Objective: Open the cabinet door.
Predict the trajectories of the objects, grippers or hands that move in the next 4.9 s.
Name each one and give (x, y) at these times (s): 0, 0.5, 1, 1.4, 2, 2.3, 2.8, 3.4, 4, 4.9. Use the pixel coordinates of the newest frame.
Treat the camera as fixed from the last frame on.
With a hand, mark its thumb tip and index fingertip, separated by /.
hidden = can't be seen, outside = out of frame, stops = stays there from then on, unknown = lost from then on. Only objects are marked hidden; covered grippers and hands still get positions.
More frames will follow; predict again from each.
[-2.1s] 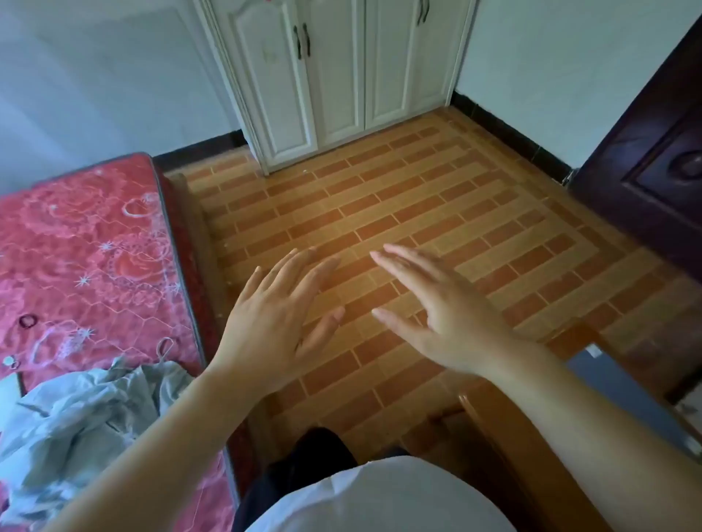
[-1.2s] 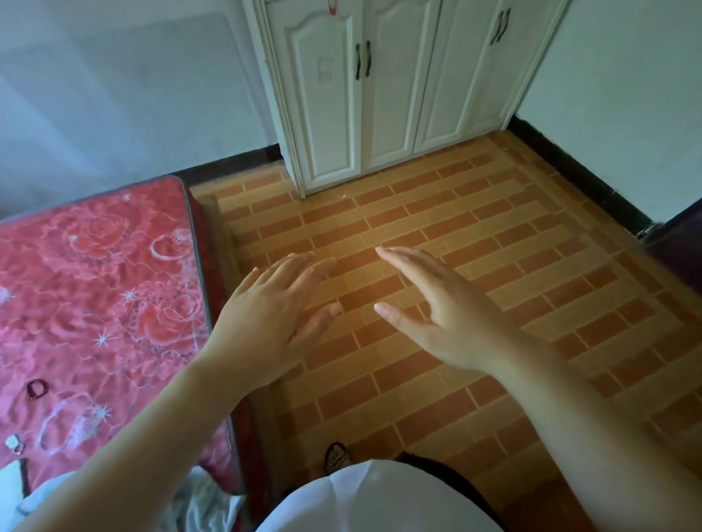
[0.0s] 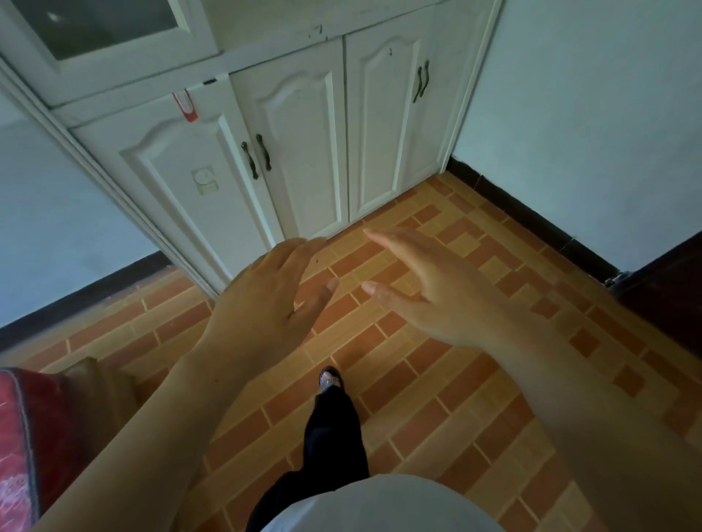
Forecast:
left hand: (337, 279)/(326, 236) (358, 93)/(355, 89) (402, 35)/(398, 30) outside outside outside outside outside outside outside
right hand: (363, 281)/(360, 224) (375, 90)/(378, 62) (417, 27)/(420, 12) outside outside outside outside outside outside outside

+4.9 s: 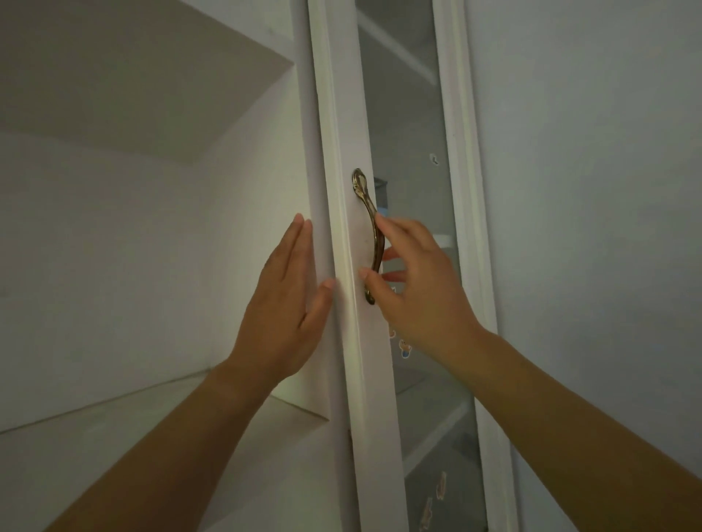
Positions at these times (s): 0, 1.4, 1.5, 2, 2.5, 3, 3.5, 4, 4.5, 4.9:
white cabinet door with glass pane: (408, 208) (398, 203) (398, 202) (393, 204) (400, 201) (400, 196) (425, 192) (446, 186) (495, 187) (521, 181)
left hand: (334, 275)/(308, 219) (324, 277)/(301, 224) (324, 276)/(302, 224) (330, 274)/(308, 219) (329, 274)/(306, 220) (326, 277)/(299, 225) (334, 275)/(305, 220) (376, 278)/(355, 217) (490, 262)/(468, 204) (567, 225)/(538, 165)
right hand: (356, 265)/(369, 209) (365, 246)/(376, 209) (365, 250)/(375, 210) (361, 247)/(373, 205) (368, 248)/(377, 204) (375, 248)/(385, 201) (408, 243)/(419, 193) (441, 238)/(456, 186) (529, 233)/(541, 174) (577, 228)/(583, 173)

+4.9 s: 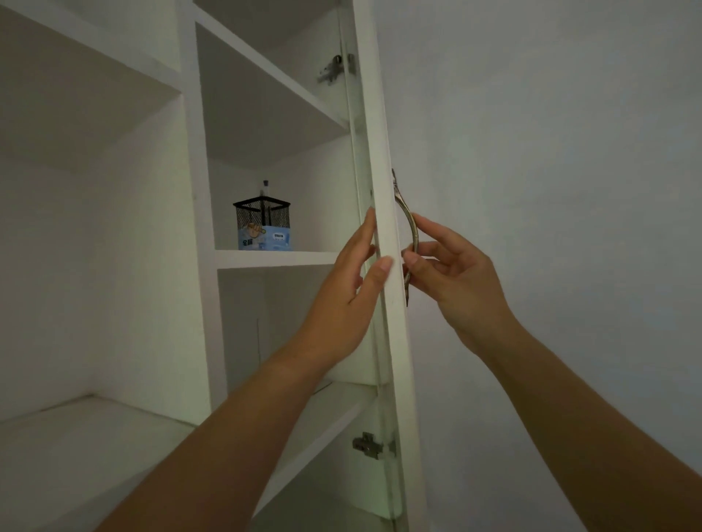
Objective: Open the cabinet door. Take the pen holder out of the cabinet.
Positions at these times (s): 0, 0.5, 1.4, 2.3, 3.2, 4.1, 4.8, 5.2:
white cabinet door with glass pane: (381, 214) (390, 221) (411, 253) (434, 253) (400, 261) stops
left hand: (391, 254)/(377, 206) (438, 249)/(415, 202) (576, 289)/(535, 241) (571, 314)/(552, 272) (565, 310)/(551, 273) (430, 355)/(406, 320) (332, 303)/(316, 272) (311, 247)/(301, 220)
right hand: (406, 255)/(410, 214) (457, 348)/(460, 298) (571, 388)/(578, 340) (579, 389)/(591, 350) (582, 381)/(593, 340) (452, 366)/(445, 333) (339, 307)/(340, 276) (319, 253)/(322, 227)

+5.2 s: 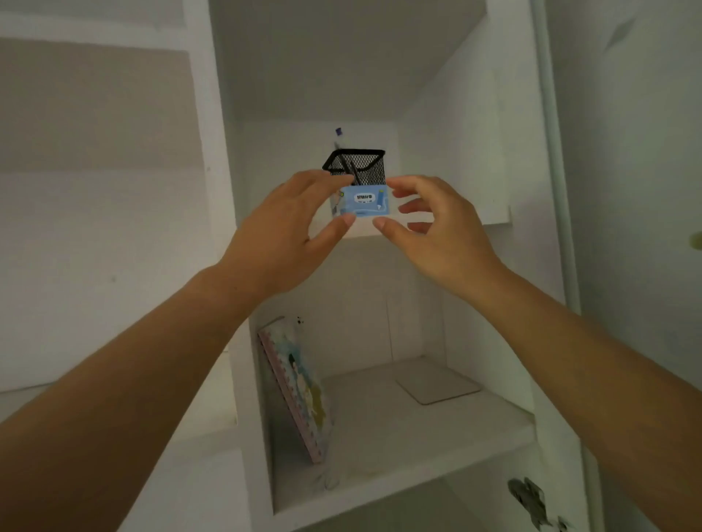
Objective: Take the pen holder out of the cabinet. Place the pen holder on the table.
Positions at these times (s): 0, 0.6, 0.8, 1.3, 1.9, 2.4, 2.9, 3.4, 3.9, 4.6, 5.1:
black mesh pen holder with blue label: (358, 184) (358, 184) (358, 184) (359, 187) (359, 186) (390, 163) (413, 257) outside outside hidden hidden
left hand: (350, 211)/(349, 172) (344, 153)/(328, 119) (340, 145)/(325, 117) (335, 148)/(325, 124) (331, 140)/(324, 118) (340, 129)/(333, 97) (310, 234)/(310, 175) outside/(321, 445) outside unknown
right hand: (375, 217)/(386, 177) (376, 163)/(387, 130) (360, 160)/(370, 127) (347, 183)/(351, 146) (352, 167)/(350, 146) (381, 134)/(378, 109) (406, 223)/(403, 189) (372, 513)/(368, 474) outside unknown

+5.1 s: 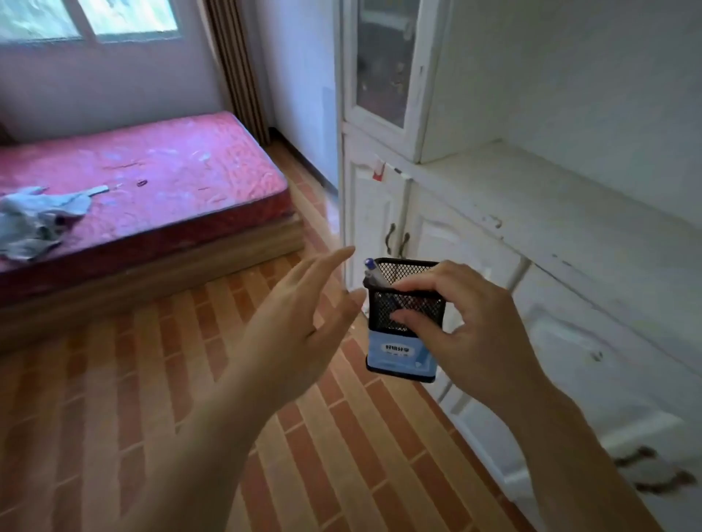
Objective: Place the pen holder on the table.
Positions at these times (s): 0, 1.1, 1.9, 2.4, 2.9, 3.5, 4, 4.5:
black mesh pen holder with blue label: (404, 321) outside outside outside outside outside outside outside
left hand: (367, 293)/(363, 245) outside outside outside outside outside outside outside
right hand: (400, 309)/(397, 285) outside outside outside outside outside outside outside

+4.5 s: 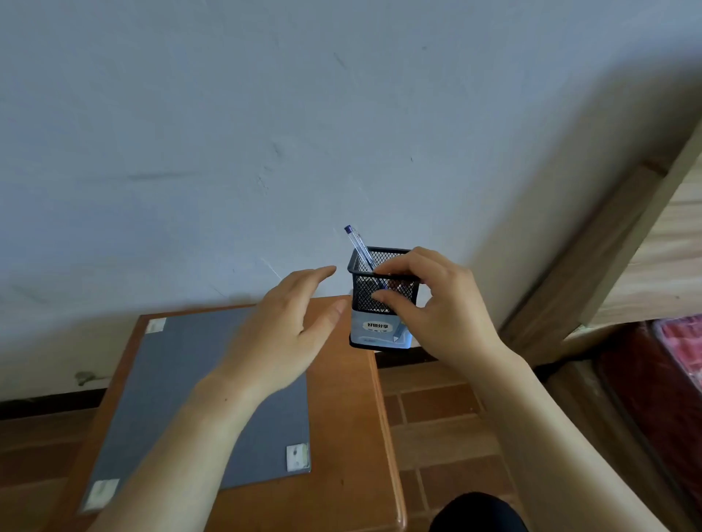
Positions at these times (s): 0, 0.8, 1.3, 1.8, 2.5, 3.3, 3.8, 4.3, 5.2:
black mesh pen holder with blue label: (384, 299) (368, 340) (345, 336) (344, 336) (345, 334) (336, 317) (335, 309) (335, 303) (333, 313)
left hand: (344, 298)/(341, 259) (331, 349)/(327, 318) (320, 351)/(306, 318) (321, 345)/(308, 309) (330, 344)/(338, 318) (322, 328)/(331, 306) (324, 320)/(328, 298) (325, 315)/(327, 293) (317, 364)/(310, 327)
right hand: (380, 290)/(377, 271) (364, 332)/(362, 320) (344, 340)/(343, 331) (356, 340)/(364, 311) (353, 336)/(352, 313) (350, 323)/(347, 305) (349, 318)/(344, 298) (349, 314)/(343, 294) (341, 351)/(347, 322)

